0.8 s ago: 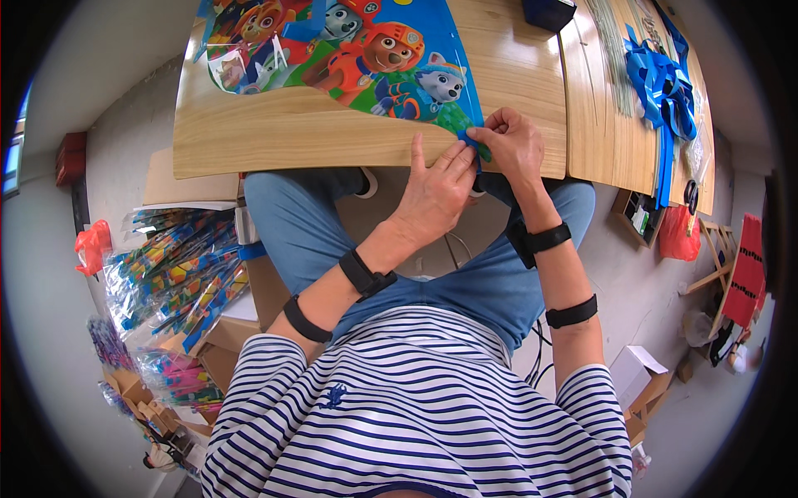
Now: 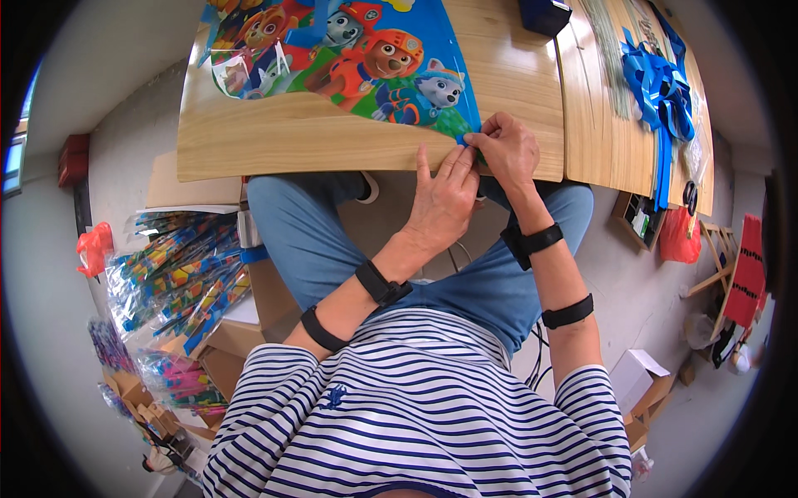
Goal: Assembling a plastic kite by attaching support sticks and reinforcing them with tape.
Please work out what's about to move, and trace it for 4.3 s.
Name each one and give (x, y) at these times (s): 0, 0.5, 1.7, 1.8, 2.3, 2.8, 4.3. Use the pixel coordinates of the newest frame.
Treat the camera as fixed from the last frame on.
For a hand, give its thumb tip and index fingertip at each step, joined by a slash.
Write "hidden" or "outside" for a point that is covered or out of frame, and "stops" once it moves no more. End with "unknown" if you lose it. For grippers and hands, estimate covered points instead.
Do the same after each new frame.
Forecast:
piece of clear tape: hidden hidden hidden hidden (551, 34) (496, 84) (454, 130)
right hand: (470, 137)/(486, 139) (518, 95)/(523, 96) (558, 39)/(550, 42) (557, 40)/(551, 43) (548, 34)/(549, 38) (498, 82)/(501, 81) (469, 123)/(470, 123)

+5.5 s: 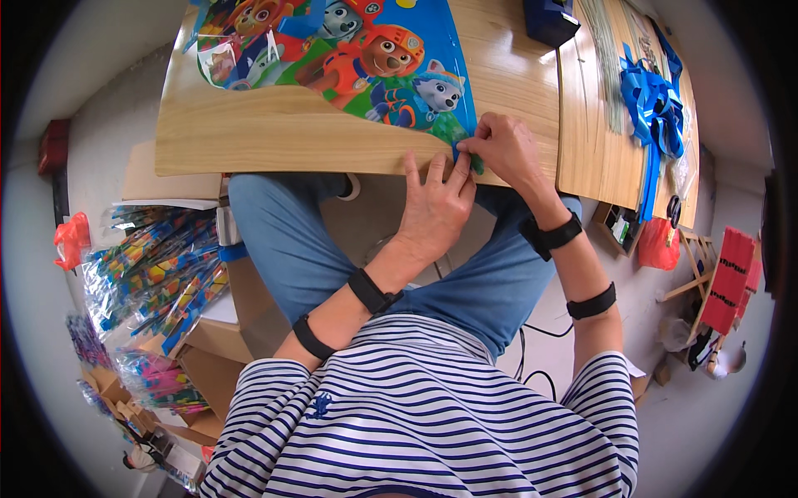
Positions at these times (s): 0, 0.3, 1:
blue cartoon-printed plastic kite: (340, 22) (340, 22) (379, 40)
left hand: (461, 200)/(467, 176) (464, 203)/(467, 177) (339, 56)/(337, 34)
right hand: (464, 147)/(485, 143) (458, 119)/(481, 116) (537, 117)/(536, 117)

